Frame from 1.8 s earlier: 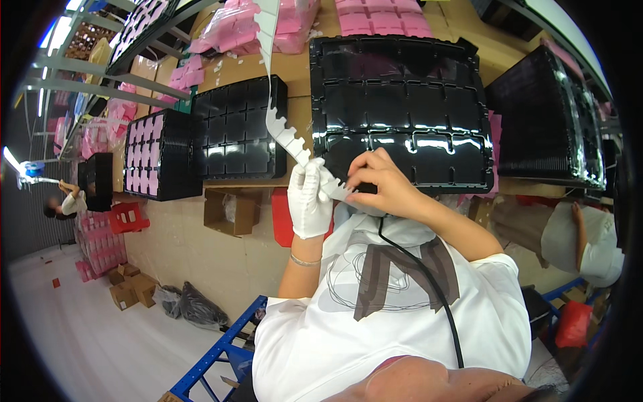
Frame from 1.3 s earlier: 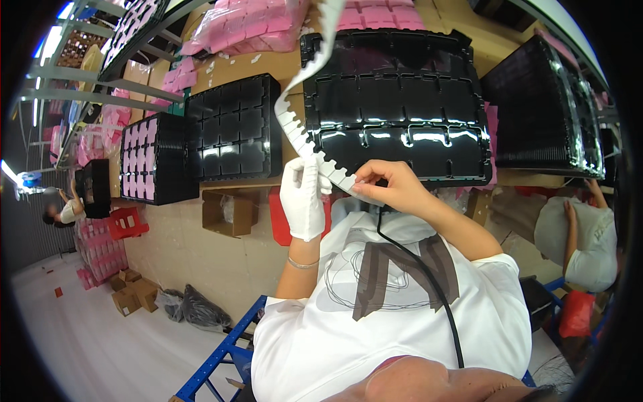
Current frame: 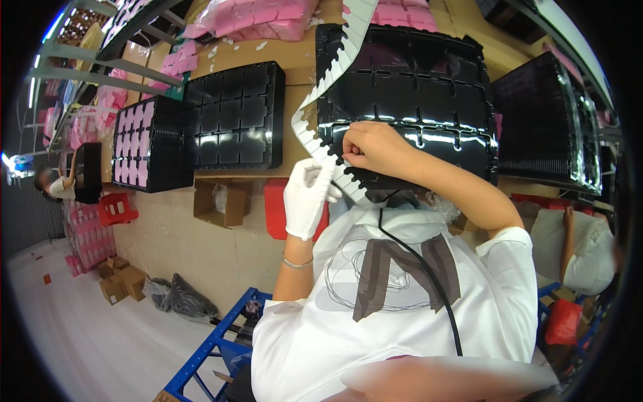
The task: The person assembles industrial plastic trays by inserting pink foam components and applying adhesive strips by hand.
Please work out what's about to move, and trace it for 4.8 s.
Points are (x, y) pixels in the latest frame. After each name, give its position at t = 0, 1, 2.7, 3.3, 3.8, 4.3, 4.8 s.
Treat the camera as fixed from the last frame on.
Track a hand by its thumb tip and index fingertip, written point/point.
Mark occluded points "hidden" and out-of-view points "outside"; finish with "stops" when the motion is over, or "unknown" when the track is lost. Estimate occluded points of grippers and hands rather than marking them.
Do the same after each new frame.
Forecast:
long white strip of adhesive tabs: (300, 121) (259, 117) (342, 85) (360, 73) (360, 76) (389, 77) (411, 79)
left hand: (328, 167)/(326, 165) (297, 142)/(303, 142) (348, 123)/(347, 124) (351, 126)/(351, 126) (352, 128)/(352, 126) (390, 141)/(384, 140) (407, 143)/(400, 142)
right hand: (349, 157)/(353, 151) (352, 53)/(355, 51) (408, 147)/(411, 142) (464, 54)/(467, 52) (465, 54)/(468, 52) (441, 138)/(434, 133) (478, 178)/(484, 175)

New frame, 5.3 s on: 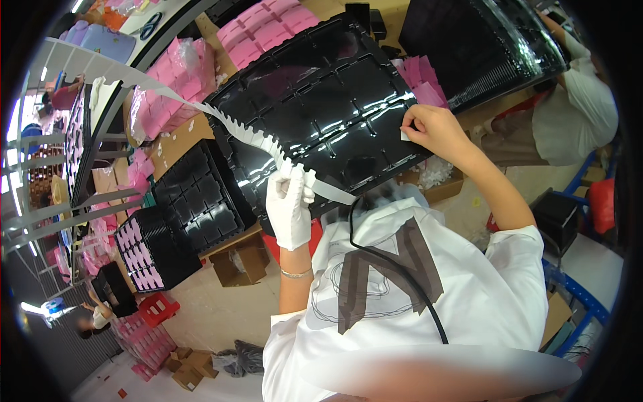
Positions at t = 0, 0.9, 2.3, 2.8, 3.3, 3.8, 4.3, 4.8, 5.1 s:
long white strip of adhesive tabs: (244, 134) (266, 145) (201, 96) stops
pink foam grid sheet: hidden hidden outside (129, 24) (189, 53) (272, 38) (296, 41) (304, 53) (304, 87)
left hand: (297, 175)/(292, 170) (322, 204)/(311, 201) unknown
right hand: (407, 134)/(413, 128) (457, 152)/(454, 155) unknown

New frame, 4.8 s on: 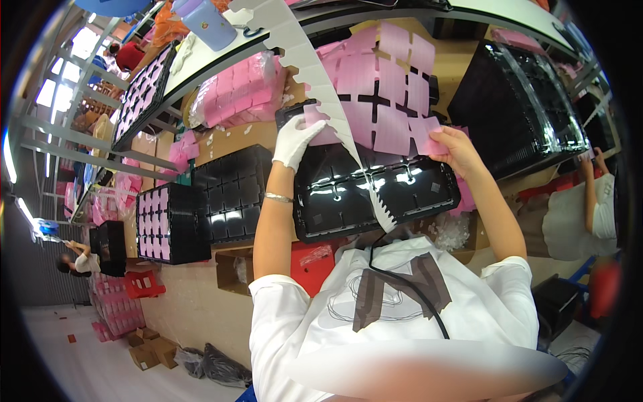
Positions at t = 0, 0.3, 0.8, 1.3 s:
pink foam grid sheet: (374, 98) (367, 126) (368, 153) (363, 156)
left hand: (323, 122)/(318, 119) (305, 173)/(300, 174) (315, 211)/(300, 199) (318, 212)/(297, 196)
right hand: (432, 133)/(427, 136) (431, 166)/(434, 166) (438, 181)/(444, 164) (406, 160)/(406, 141)

